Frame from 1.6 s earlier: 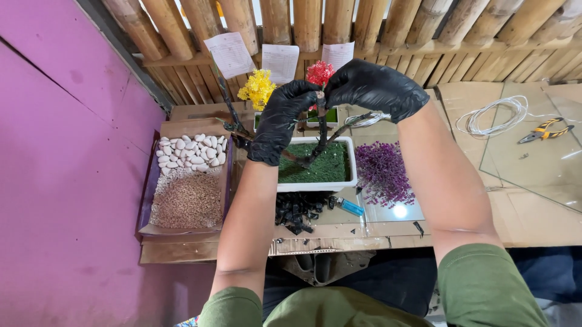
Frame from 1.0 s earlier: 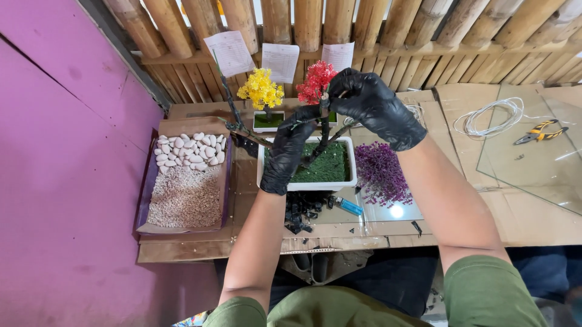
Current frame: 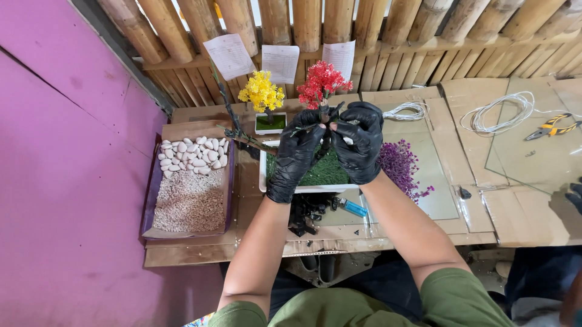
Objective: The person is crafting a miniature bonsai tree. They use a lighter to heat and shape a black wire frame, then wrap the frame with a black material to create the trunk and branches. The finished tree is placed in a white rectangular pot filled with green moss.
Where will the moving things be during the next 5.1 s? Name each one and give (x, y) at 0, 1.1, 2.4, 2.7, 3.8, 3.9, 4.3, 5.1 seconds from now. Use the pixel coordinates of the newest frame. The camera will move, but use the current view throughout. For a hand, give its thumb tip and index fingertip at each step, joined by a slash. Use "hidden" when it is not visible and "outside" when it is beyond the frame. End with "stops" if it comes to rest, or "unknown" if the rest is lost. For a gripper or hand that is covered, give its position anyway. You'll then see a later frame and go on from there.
blue lighter: (354, 208) (354, 208) (354, 208) (354, 208) (365, 198) (367, 192) (347, 142) (347, 137)
left hand: (323, 118)/(322, 109) (328, 115)/(320, 105) (336, 110)/(327, 112) stops
right hand: (332, 124)/(329, 121) (341, 123)/(338, 116) (321, 122)/(325, 120) (330, 124)/(328, 118) (356, 199)/(364, 190) (358, 195)/(368, 181) (336, 140)/(335, 153) (331, 136)/(334, 143)

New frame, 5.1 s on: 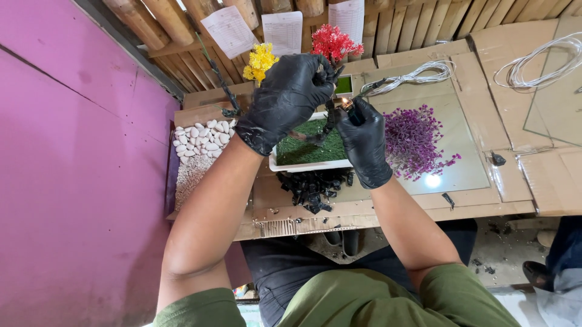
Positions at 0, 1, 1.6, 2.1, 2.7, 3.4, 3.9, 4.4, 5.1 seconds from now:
blue lighter: (351, 111) (364, 113) (345, 112) (355, 102) (344, 101) (339, 113) (356, 104) (343, 97) (353, 114)
left hand: (333, 83)/(327, 84) (345, 88)/(322, 84) (222, 123)/(234, 89) (279, 135)/(273, 129) (291, 139)/(270, 130) (295, 140)/(271, 131) (295, 138)/(269, 132) (292, 141)/(272, 132) (286, 126)/(289, 97)
right hand: (336, 111)/(339, 118) (346, 116)/(347, 113) (325, 125)/(335, 88) (335, 104)/(343, 105) (328, 108)/(337, 99) (322, 121)/(342, 83) (335, 112)/(365, 73) (316, 92)/(320, 77) (335, 97)/(337, 95)

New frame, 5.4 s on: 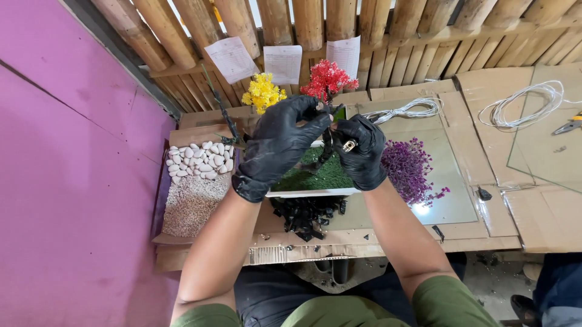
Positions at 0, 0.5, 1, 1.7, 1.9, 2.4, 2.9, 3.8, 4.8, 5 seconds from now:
blue lighter: (349, 146) (347, 143) (340, 136) (349, 139) (347, 141) (346, 141) (353, 139) (341, 145) (360, 139) (364, 131)
left hand: (337, 113)/(328, 109) (330, 113)/(321, 116) (329, 116)/(322, 113) (329, 116)/(322, 112) (329, 116)/(322, 113) (329, 116)/(323, 111) (329, 119)/(323, 112) (317, 109)/(324, 110) (287, 226)/(280, 212) (289, 224)/(282, 209)
right hand: (334, 126)/(335, 124) (333, 125)/(333, 122) (334, 139)/(332, 134) (335, 136)/(340, 140) (328, 141)/(334, 141) (330, 139)/(336, 139) (335, 133)/(342, 134) (327, 142)/(336, 111) (351, 135)/(345, 133) (349, 129)/(349, 125)

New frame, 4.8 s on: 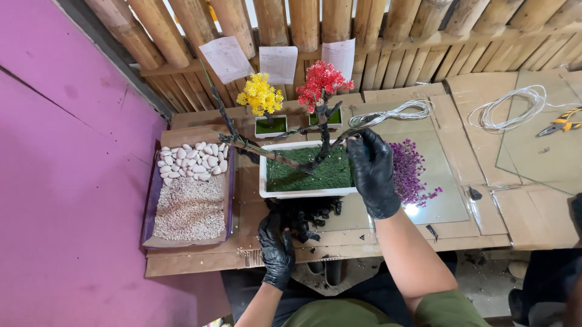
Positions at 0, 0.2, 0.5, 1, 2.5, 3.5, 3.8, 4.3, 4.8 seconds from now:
blue lighter: (358, 142) (362, 133) (352, 129) (349, 133) (347, 130) (345, 129) (339, 147) (353, 144) (360, 123)
right hand: (350, 137)/(343, 135) (346, 132)/(346, 127) (337, 131)/(345, 119) (330, 141)/(339, 117) (326, 140)/(337, 114) (326, 134)/(336, 117) (319, 151)/(331, 120) (334, 150)/(343, 122) (347, 116)/(357, 115)

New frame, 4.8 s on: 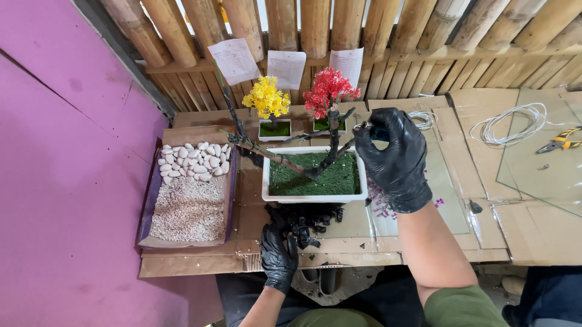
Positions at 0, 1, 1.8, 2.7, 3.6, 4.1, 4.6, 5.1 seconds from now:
blue lighter: (374, 131) (364, 127) (364, 137) (347, 154) (363, 221) (357, 217) stops
right hand: (361, 123)/(371, 122) (353, 123)/(368, 119) (343, 144)/(354, 107) (328, 158)/(341, 115) (358, 224)/(361, 210) (358, 217)/(357, 209) (365, 218)/(364, 209) (315, 217)/(317, 208)

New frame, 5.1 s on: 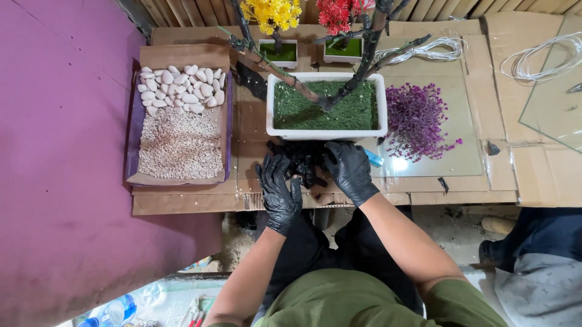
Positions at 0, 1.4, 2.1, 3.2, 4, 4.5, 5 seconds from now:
black plastic strip: hidden (354, 125) (345, 127) (349, 123) (346, 133) (366, 140) (362, 155)
left hand: (295, 171)/(287, 157) (338, 110)/(351, 102) (308, 117)/(308, 122) (344, 109)/(346, 109) (347, 114)/(353, 100) (362, 135)/(364, 135) (360, 146)/(363, 147)
right hand: (323, 156)/(326, 145) (375, 120)/(365, 119) (383, 137)/(381, 135) (389, 112)/(354, 132) (360, 143)/(350, 135) (364, 138)/(354, 132) (365, 149)/(357, 154)

